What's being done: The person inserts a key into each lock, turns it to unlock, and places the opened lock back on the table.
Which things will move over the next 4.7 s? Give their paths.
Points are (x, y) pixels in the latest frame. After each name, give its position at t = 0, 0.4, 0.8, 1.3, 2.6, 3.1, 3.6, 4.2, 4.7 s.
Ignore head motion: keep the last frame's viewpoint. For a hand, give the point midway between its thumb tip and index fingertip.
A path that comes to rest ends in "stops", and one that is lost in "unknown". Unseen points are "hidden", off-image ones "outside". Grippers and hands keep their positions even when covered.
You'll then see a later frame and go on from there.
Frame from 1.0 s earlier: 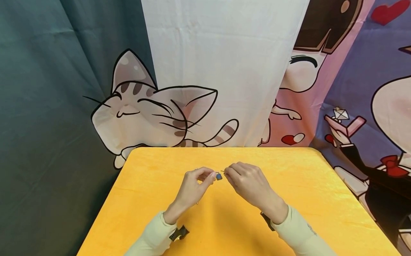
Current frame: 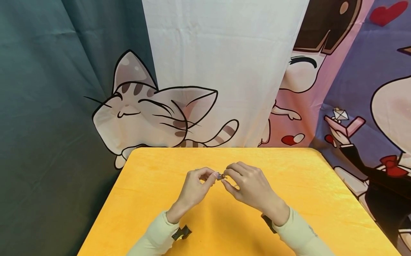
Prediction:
small key on a ring: (222, 176) (221, 177) (223, 181) (221, 182) (237, 180) (238, 181) (240, 183) stops
left hand: (217, 177) (218, 179) (219, 183) (219, 184) (219, 166) (219, 167) (220, 171) (221, 175) (222, 178)
right hand: (224, 179) (223, 179) (220, 185) (221, 188) (238, 185) (240, 186) (242, 189) stops

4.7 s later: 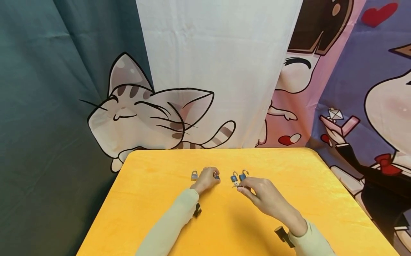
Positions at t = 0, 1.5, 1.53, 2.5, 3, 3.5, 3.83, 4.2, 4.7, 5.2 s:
small blue padlock: (216, 176) (216, 166) (216, 166) (213, 166) (210, 168) (211, 170) (212, 172) (212, 173) (215, 176) (217, 177)
small key on a ring: (237, 186) (235, 179) (235, 179) (228, 176) (223, 178) (221, 179) (220, 180) (221, 180) stops
left hand: (220, 179) (221, 168) (221, 168) (218, 169) (214, 172) (214, 174) (214, 176) (214, 177) (218, 180) (219, 181)
right hand: (238, 192) (237, 186) (237, 185) (230, 183) (225, 184) (222, 184) (222, 185) stops

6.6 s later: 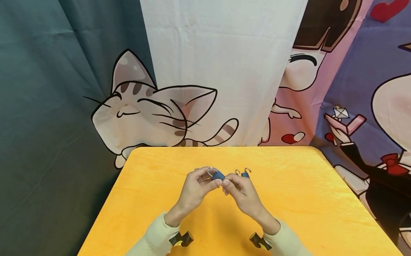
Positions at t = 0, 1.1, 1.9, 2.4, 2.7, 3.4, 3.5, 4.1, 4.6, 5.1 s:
small blue padlock: (217, 175) (217, 176) (218, 182) (218, 183) (219, 183) (219, 183) (219, 183) (219, 181) (217, 179) (217, 174)
right hand: (223, 187) (225, 180) (222, 183) (224, 183) (226, 183) (231, 188) (232, 189) (238, 172) (233, 177) (234, 185)

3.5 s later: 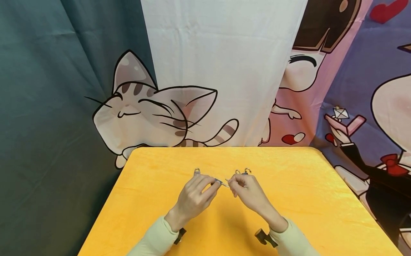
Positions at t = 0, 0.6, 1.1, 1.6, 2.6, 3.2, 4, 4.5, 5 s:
small blue padlock: (219, 183) (219, 181) (217, 179) (217, 174) (221, 172) (222, 175) stops
left hand: (219, 186) (219, 183) (218, 182) (218, 177) (223, 174) (224, 177) (222, 171) (222, 167) (217, 165)
right hand: (231, 188) (237, 172) (233, 177) (234, 185) (235, 189) (236, 190) (236, 189) (235, 186) (232, 177)

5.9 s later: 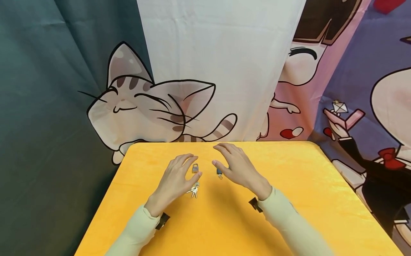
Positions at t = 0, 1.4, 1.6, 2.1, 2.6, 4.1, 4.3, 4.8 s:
bunch of silver keys: (194, 191) (194, 191) (194, 191) (194, 192) (196, 191) (209, 169) (211, 168) (216, 167)
left hand: (199, 166) (191, 172) (191, 173) unknown
right hand: (212, 155) (195, 182) (196, 184) (196, 185) (196, 185) (207, 165) (209, 164) (215, 163)

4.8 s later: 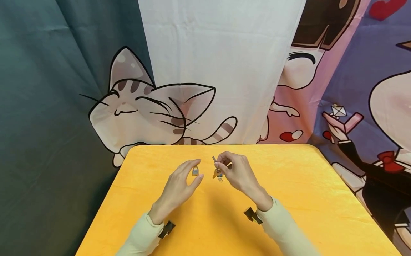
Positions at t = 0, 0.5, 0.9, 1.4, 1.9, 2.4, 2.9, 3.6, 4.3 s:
bunch of silver keys: (216, 169) (221, 174) (224, 179) (224, 182) (223, 179) (223, 182) (225, 184) (230, 184) (234, 185)
left hand: (201, 169) (212, 167) (219, 170) (221, 174) (220, 174) (218, 175) (216, 174) (200, 159) (195, 165)
right hand: (215, 165) (220, 171) (223, 176) (223, 179) (220, 181) (220, 184) (222, 183) (227, 183) (232, 185)

